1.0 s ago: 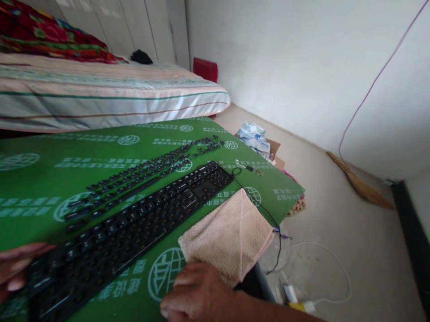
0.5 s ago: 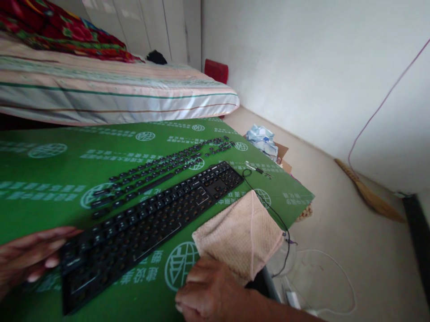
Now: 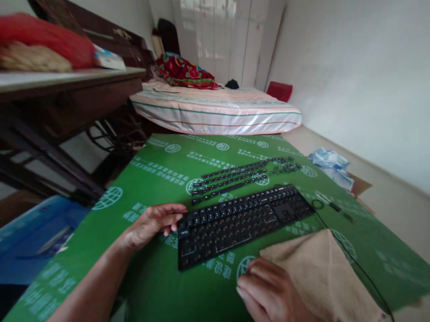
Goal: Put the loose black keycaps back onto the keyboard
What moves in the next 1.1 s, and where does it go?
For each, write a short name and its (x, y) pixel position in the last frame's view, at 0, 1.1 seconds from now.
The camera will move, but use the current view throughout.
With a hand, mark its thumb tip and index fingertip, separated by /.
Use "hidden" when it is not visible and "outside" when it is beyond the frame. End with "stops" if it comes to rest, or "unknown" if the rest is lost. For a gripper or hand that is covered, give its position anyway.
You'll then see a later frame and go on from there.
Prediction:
right hand: (245, 282)/(248, 302) (205, 181)/(203, 181)

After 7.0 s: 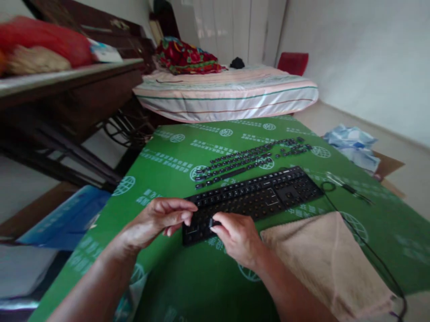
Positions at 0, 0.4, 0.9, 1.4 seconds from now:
black keycap: (213, 223) (215, 221) (197, 220) (198, 219)
left hand: (193, 214)/(197, 210) (182, 204)/(183, 201) (186, 216)/(189, 203) (190, 220)/(194, 202)
right hand: (213, 227)/(211, 226) (217, 224)/(214, 221) (201, 221)/(198, 222) (201, 220)/(199, 222)

